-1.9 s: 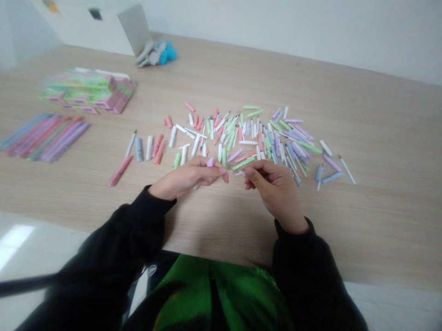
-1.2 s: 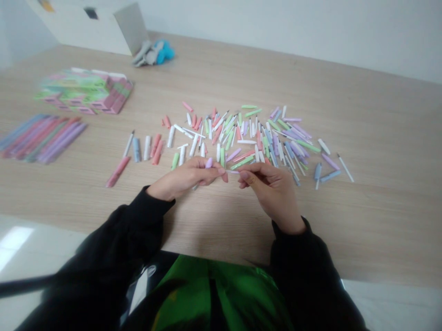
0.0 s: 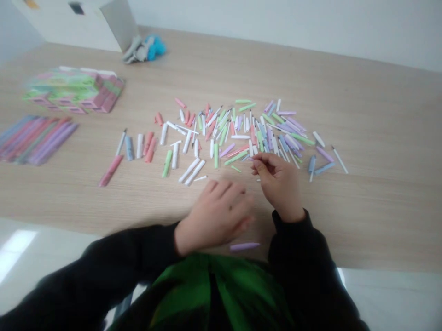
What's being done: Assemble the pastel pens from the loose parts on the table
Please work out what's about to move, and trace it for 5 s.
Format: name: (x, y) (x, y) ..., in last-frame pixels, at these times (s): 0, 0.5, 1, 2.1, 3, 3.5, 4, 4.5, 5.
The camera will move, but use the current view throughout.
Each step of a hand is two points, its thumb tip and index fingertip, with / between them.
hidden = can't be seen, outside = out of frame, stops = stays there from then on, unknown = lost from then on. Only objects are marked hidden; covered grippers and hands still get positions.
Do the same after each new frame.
small thin white pen part: (250, 160) (253, 162) (301, 231) (268, 234) (324, 143) (324, 145) (271, 157) (247, 149) (251, 156)
purple pen barrel with clip: hidden hidden hidden hidden hidden (286, 128) (251, 164) (236, 161) (236, 167)
left hand: (248, 216)/(247, 200) (237, 256)/(260, 246) (206, 234)/(206, 240) (207, 239)/(207, 240) (272, 136)/(265, 138) (280, 135)/(271, 138) (245, 174)/(243, 174) (230, 172)/(233, 175) (226, 173)/(225, 183)
right hand: (255, 161)/(250, 160) (258, 163)/(254, 164) (304, 232)/(299, 228) (269, 234)/(264, 231) (328, 144)/(323, 143) (329, 147)/(321, 146) (280, 157)/(271, 159) (251, 152)/(243, 153) (256, 156)/(250, 157)

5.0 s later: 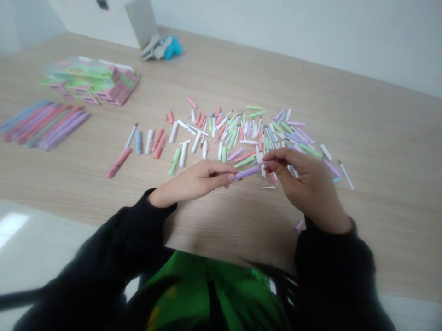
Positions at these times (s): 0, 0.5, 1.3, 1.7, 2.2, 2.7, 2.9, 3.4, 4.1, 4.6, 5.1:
small thin white pen part: (262, 163) (262, 168) (260, 158) (276, 153) (275, 172) hidden hidden hidden hidden hidden hidden
purple pen barrel with clip: (246, 173) (246, 175) (245, 168) (238, 157) (224, 142) (219, 136) (220, 138) (221, 139) (234, 162) (233, 163) (233, 165)
purple tapered pen barrel: (235, 154) (235, 154) (235, 154) (235, 154) (235, 154) (235, 154) (232, 154) (279, 114) (313, 224) (309, 202) (306, 183)
left hand: (236, 178)/(233, 187) (236, 180)/(234, 187) (240, 178)/(241, 186) (235, 168)/(240, 168) (223, 154)/(227, 150) (221, 149)/(222, 148) (223, 150)/(224, 150) (221, 152)/(223, 151) (232, 174)/(235, 172) (231, 178)/(233, 173) (231, 175)/(232, 173)
right hand: (267, 163)/(261, 164) (267, 170)/(261, 170) (268, 165)/(259, 160) (280, 162)/(273, 156) (276, 173)/(273, 175) (243, 153)/(234, 152) (238, 153)/(229, 154) (283, 121)/(268, 109) (298, 215)/(300, 225) (289, 181)/(286, 187) (298, 178)/(300, 181)

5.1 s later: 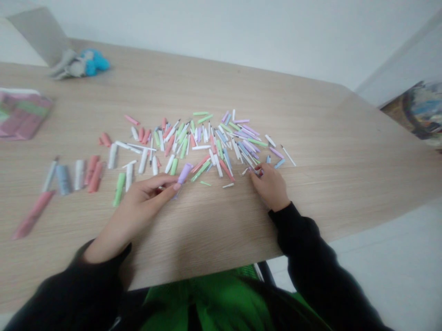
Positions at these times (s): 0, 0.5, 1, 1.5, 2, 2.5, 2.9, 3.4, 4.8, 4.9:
purple pen barrel with clip: (183, 176) (190, 178) (197, 184) (197, 185) (193, 185) (194, 188) (190, 184) (192, 184) (192, 188) (193, 188)
purple tapered pen barrel: (259, 172) (254, 171) (243, 170) (216, 166) (241, 164) (288, 151) (299, 149) (295, 147) (219, 178) (222, 179)
small purple push button: hidden hidden hidden (296, 153) (296, 153) (326, 160) (285, 143) hidden hidden hidden
white ink refill: (289, 155) (288, 156) (290, 138) (220, 153) (203, 163) (206, 170) (202, 164) (204, 165) (204, 174) (208, 175)
left hand: (182, 187)/(185, 184) (187, 189)/(192, 186) (192, 193)/(198, 190) (193, 194)/(200, 190) (192, 193)/(196, 193) (193, 197)/(196, 196) (190, 192)/(193, 193) (191, 192)/(197, 189) (188, 197)/(198, 201) (187, 196)/(199, 199)
right hand: (253, 169)/(255, 171) (284, 155)/(288, 162) (278, 144)/(275, 150) (209, 161)/(210, 167) (222, 165)/(217, 151) (324, 160)/(331, 160) (288, 147)/(288, 149) (285, 145)/(286, 140) (210, 168)/(212, 174) (212, 171)/(214, 175)

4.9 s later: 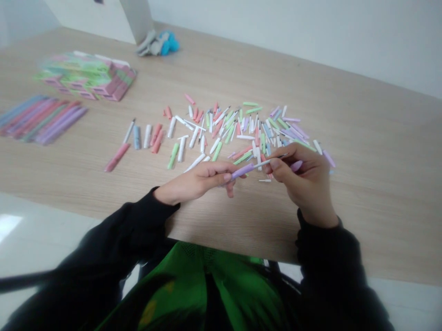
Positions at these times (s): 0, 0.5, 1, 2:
purple pen barrel with clip: (242, 171) (233, 172) (219, 170) (222, 176)
purple tapered pen barrel: (296, 166) (281, 173) (291, 174) (276, 191)
white ink refill: (268, 161) (248, 168) (229, 158) (232, 166)
left hand: (236, 177)/(243, 183) (236, 176)/(242, 178) (232, 164)/(219, 182) (236, 171)/(220, 188)
right hand: (268, 160)/(269, 164) (253, 169)/(253, 172) (272, 172)/(266, 166) (292, 168)/(284, 167)

